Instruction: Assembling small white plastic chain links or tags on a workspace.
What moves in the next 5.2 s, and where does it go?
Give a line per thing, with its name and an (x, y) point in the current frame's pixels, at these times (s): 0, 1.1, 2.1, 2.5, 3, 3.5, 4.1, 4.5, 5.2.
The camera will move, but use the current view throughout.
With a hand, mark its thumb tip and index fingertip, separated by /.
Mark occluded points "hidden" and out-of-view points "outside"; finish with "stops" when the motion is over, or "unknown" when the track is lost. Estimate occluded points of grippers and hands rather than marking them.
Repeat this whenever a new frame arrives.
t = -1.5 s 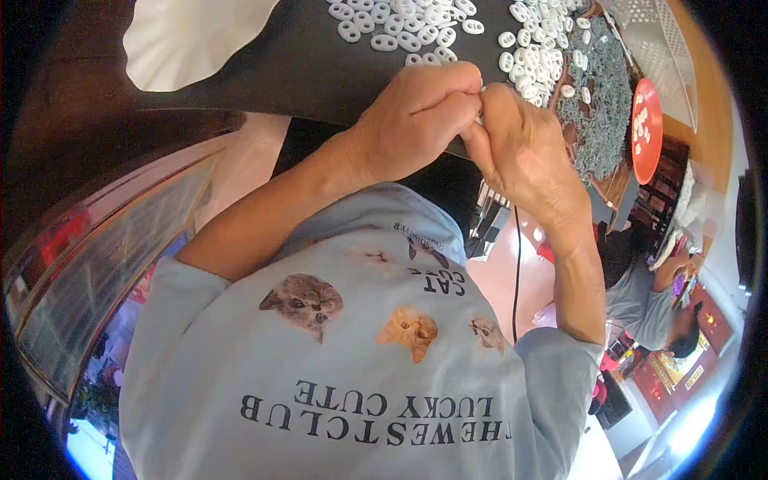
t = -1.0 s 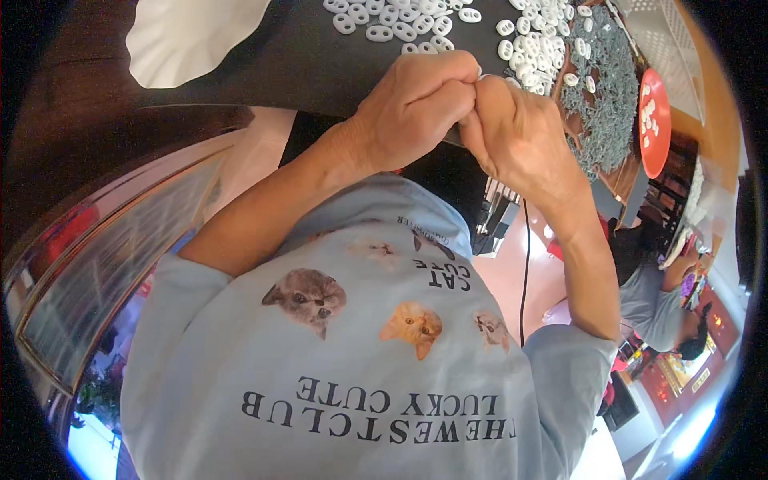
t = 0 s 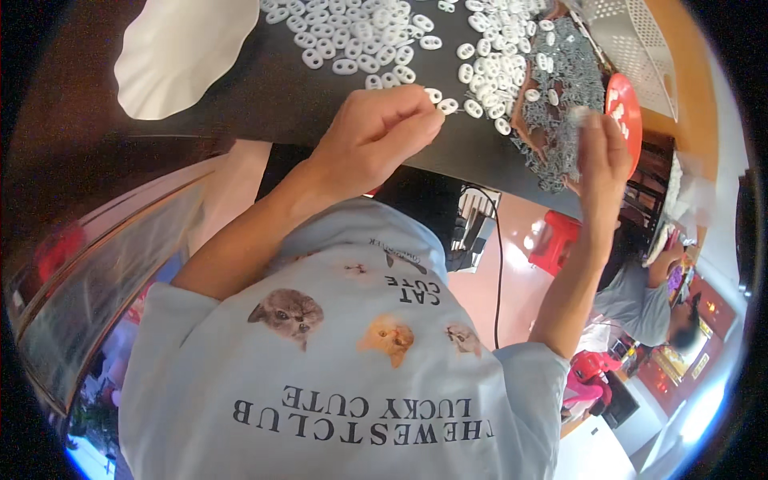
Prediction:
white plastic inner link: hidden (457, 99) (445, 114) (450, 123) (463, 151) (455, 136) (454, 134) (454, 133) (462, 108)
left hand: (434, 120)/(417, 140) (441, 130)/(416, 140) (435, 126)/(451, 90) (444, 137)/(451, 117) (458, 158)/(442, 167) (448, 140)/(439, 151) (447, 135)/(436, 149) (447, 135)/(439, 149) (453, 102)/(454, 120)
right hand: (590, 118)/(578, 117) (452, 96)/(453, 84) (454, 103)/(447, 110) (470, 117)/(448, 139) (472, 158)/(469, 162) (568, 103)/(572, 95) (575, 98)/(577, 88) (564, 94)/(567, 88) (486, 122)/(490, 107)

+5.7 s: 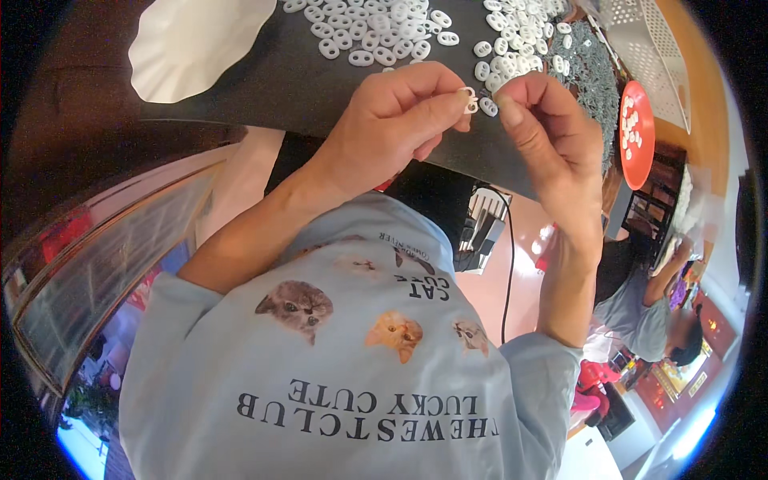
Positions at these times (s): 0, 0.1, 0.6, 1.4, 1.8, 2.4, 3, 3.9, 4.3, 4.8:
white plastic inner link: (469, 102) (471, 103) (470, 105) (456, 102) (458, 109) (462, 125) (459, 124) (460, 113) stops
small metal spring: (496, 100) (495, 99) (482, 100) (461, 101) (464, 109) (468, 120) (472, 123) (472, 110) (468, 102) (468, 105)
left hand: (460, 99)/(470, 115) (461, 101)/(468, 117) (465, 106)/(469, 122) (454, 105)/(452, 127) (451, 111)/(450, 136) (449, 136)/(446, 155) (454, 128)/(448, 147) (454, 116)/(447, 136) (450, 108)/(447, 131) (451, 105)/(452, 129)
right hand: (505, 107)/(507, 107) (503, 106)/(503, 105) (488, 105)/(489, 104) (467, 97)/(467, 107) (474, 105)/(475, 116) (474, 113)/(475, 120) (489, 105)/(487, 114) (486, 36)/(489, 22) (479, 31)/(503, 32) (488, 86)/(493, 95)

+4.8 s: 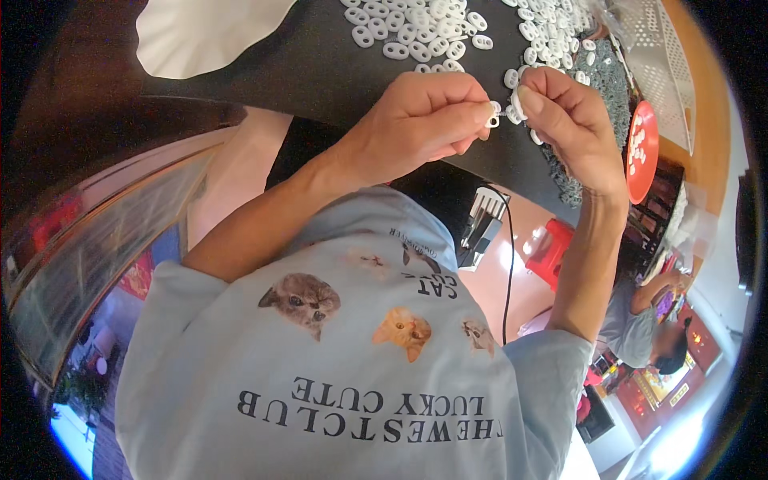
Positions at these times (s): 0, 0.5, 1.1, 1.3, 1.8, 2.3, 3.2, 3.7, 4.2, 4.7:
white plastic inner link: (493, 115) (492, 117) (490, 113) (491, 114) (494, 115) (491, 115) (489, 136) (489, 136) hidden hidden
white oval two-hole plastic shell: (518, 106) (511, 111) (511, 111) (509, 110) (503, 109) (498, 106) (498, 131) (497, 132) (497, 137) (495, 140)
right hand: (521, 96)/(522, 105) (514, 105)/(520, 120) (517, 104)/(522, 117) (516, 104)/(522, 118) (507, 101)/(515, 118) (506, 102)/(505, 106) (480, 141)/(504, 116) (469, 146)/(503, 118) (480, 147)/(504, 119) (476, 151)/(498, 126)

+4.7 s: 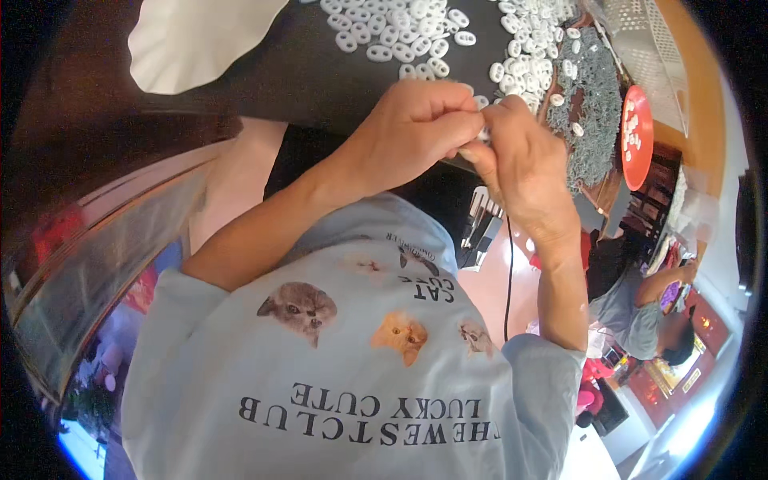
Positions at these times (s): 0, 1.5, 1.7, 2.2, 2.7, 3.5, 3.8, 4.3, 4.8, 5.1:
white oval two-hole plastic shell: (484, 133) (482, 138) (482, 141) (481, 146) (637, 126) hidden hidden hidden hidden hidden
white plastic inner link: hidden hidden hidden hidden hidden hidden hidden (483, 47) (493, 109) (487, 109)
left hand: (476, 126)/(454, 150) (470, 128)/(454, 150) (470, 130)/(454, 151) (470, 136)/(452, 156) (478, 140)/(454, 152) (481, 142)/(457, 154) (478, 144)/(452, 154) (476, 138)/(469, 136) (477, 124)/(476, 109) (479, 111)/(470, 113)
right hand: (466, 145)/(485, 119) (476, 154)/(490, 128) (475, 153)/(488, 130) (473, 159)/(488, 134) (638, 130)/(635, 129) (478, 32)/(466, 11) (487, 34)/(479, 15) (495, 51)/(495, 51) (499, 107)/(488, 124) (494, 123)/(487, 131)

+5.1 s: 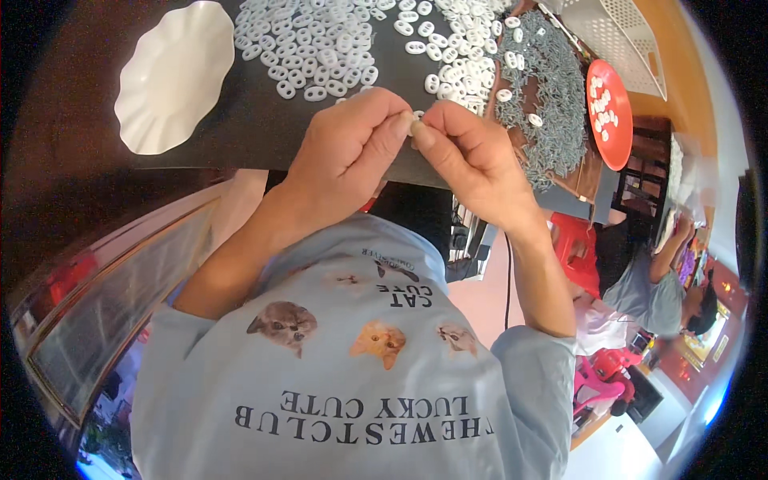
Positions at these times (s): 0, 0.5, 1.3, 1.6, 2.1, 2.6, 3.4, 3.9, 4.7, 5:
white plastic inner link: (415, 122) (429, 137) (427, 144) (427, 144) (420, 137) (420, 126) (411, 116) (409, 116) (397, 118) (394, 116)
small metal spring: hidden hidden hidden hidden hidden (433, 109) (419, 108) (414, 111) (401, 112) (394, 107)
left hand: (404, 127)/(401, 130) (423, 142)/(423, 145) (420, 145)/(415, 153) (419, 143)/(415, 152) (410, 133)/(417, 147) (411, 117)/(427, 126) (404, 115)/(412, 124) (401, 118)/(410, 125) (389, 116)/(392, 133) (389, 113)/(393, 127)
right hand: (423, 135)/(423, 143) (546, 111)/(543, 104) (533, 100)/(538, 98) (533, 98)/(538, 95) (529, 109)/(534, 114) (445, 118)/(447, 105) (423, 103)/(426, 103) (418, 103)/(422, 109) (407, 109)/(420, 118) (398, 108)/(415, 119)

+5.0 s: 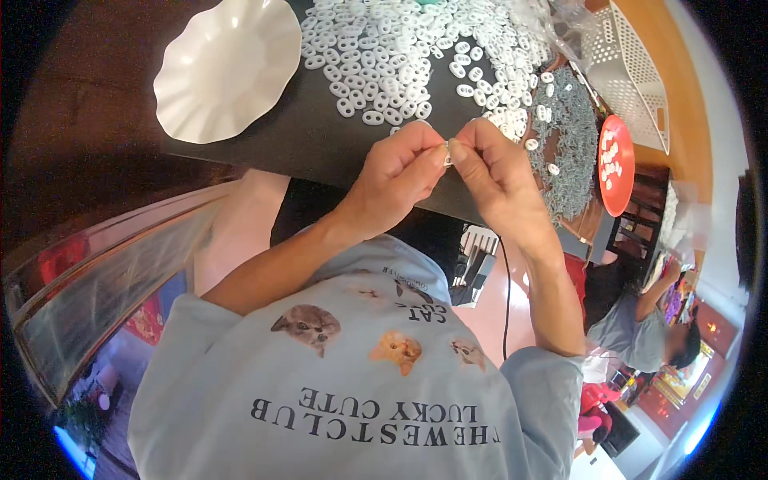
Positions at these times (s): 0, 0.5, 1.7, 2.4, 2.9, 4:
white oval two-hole plastic shell: hidden hidden hidden (457, 63) (444, 123) (472, 154)
right hand: (454, 149)/(463, 159) (491, 103)/(491, 101) (476, 61)/(471, 50) (459, 67)/(459, 53) (455, 122)/(449, 123) (478, 150)/(472, 160)

